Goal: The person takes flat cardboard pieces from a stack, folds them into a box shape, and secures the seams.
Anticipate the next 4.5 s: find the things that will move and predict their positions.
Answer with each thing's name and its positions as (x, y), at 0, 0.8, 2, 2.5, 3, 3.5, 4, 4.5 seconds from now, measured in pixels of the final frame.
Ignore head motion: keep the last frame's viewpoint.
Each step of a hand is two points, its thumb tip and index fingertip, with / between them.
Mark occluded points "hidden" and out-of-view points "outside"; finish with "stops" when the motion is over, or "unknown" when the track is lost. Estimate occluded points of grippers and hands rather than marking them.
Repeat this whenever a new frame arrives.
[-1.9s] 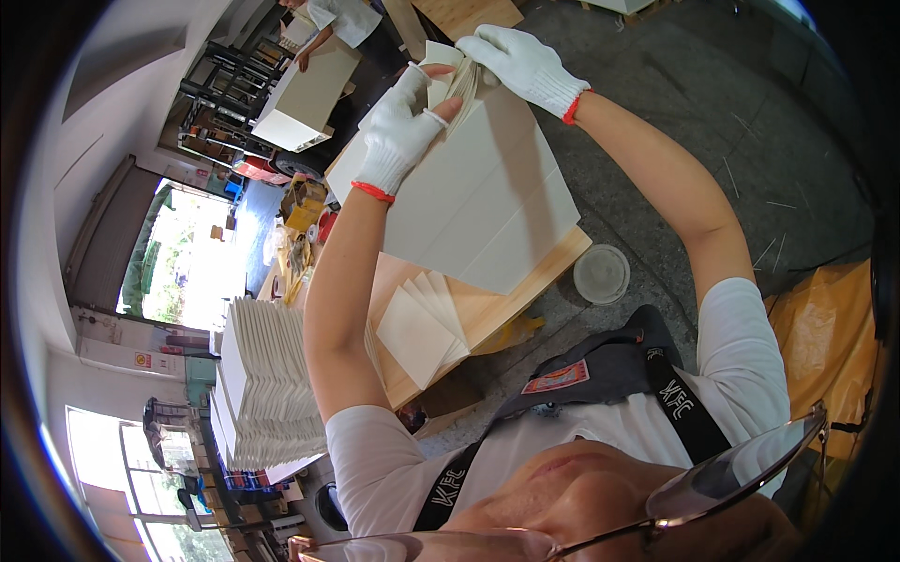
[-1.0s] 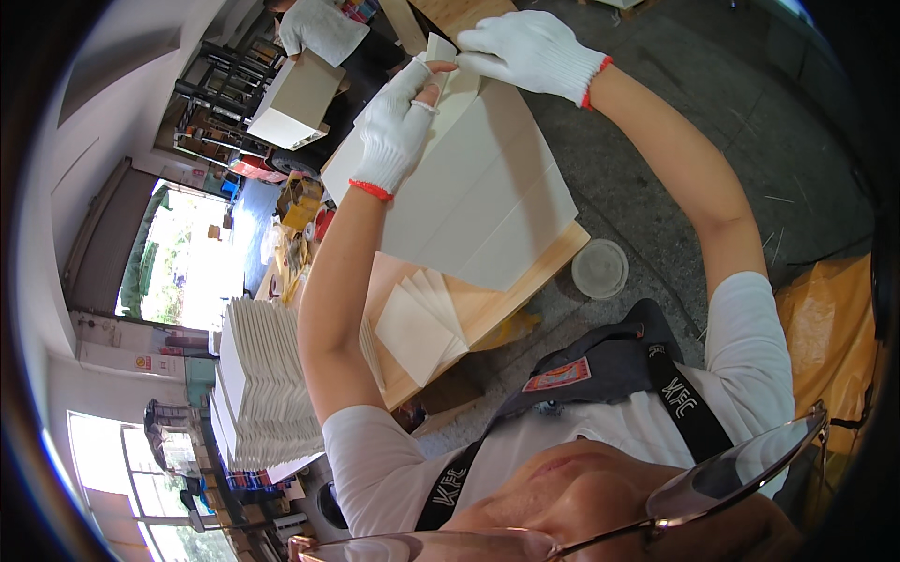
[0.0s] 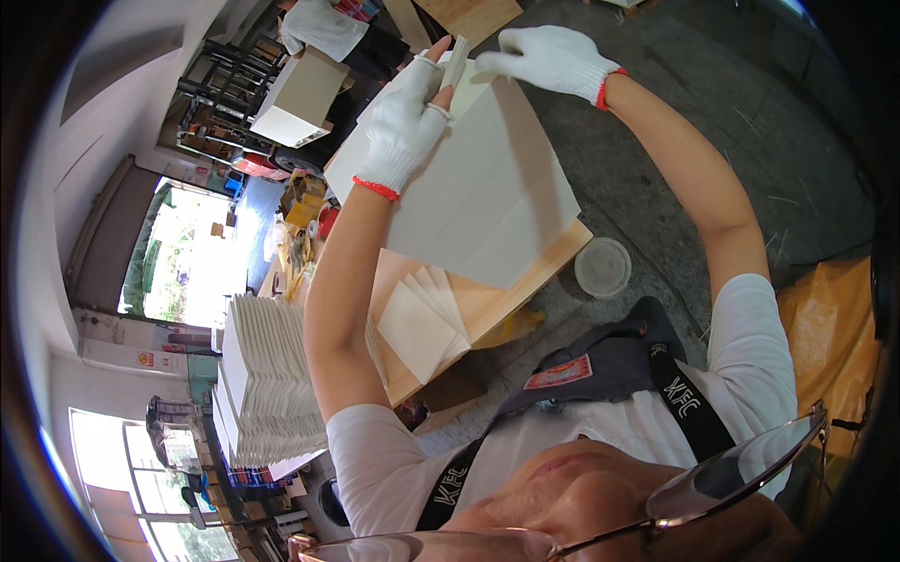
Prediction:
left hand: (448, 88)/(444, 45) (450, 74)/(447, 60) (457, 86)/(456, 64) (459, 93)/(454, 66) (447, 80)/(458, 67) (462, 101)/(459, 66) (463, 95)/(464, 55) (459, 90)/(452, 66)
right hand: (482, 59)/(513, 61) (465, 41)/(473, 56) (471, 46)/(472, 54) (474, 47)/(474, 56) (484, 65)/(497, 57) (482, 56)/(497, 66) (497, 57)/(507, 63) (486, 77)/(514, 74)

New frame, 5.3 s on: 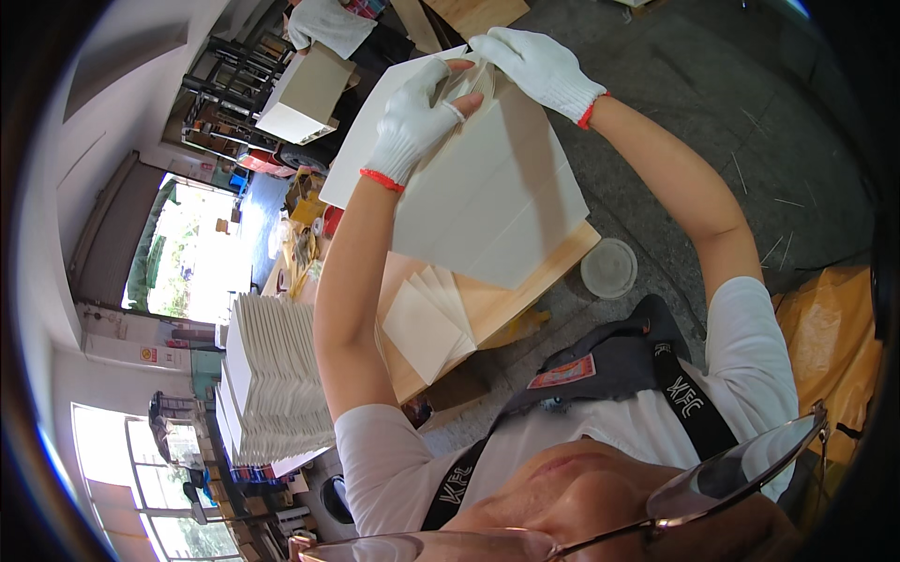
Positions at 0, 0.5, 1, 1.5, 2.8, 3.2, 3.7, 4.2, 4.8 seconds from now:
left hand: (477, 97)/(466, 70) (465, 93)/(462, 74) (451, 83)/(462, 68) (481, 102)/(472, 85) (465, 93)/(466, 64) (473, 85)/(463, 68) (485, 103)/(466, 70) (469, 89)/(463, 64) (486, 103)/(473, 78)
right hand: (483, 45)/(482, 54) (485, 48)/(493, 56) (499, 77)/(527, 77) (488, 52)/(492, 59) (495, 68)/(522, 72) (474, 65)/(494, 61) (486, 53)/(490, 64) (486, 51)/(502, 68) (489, 55)/(494, 60)

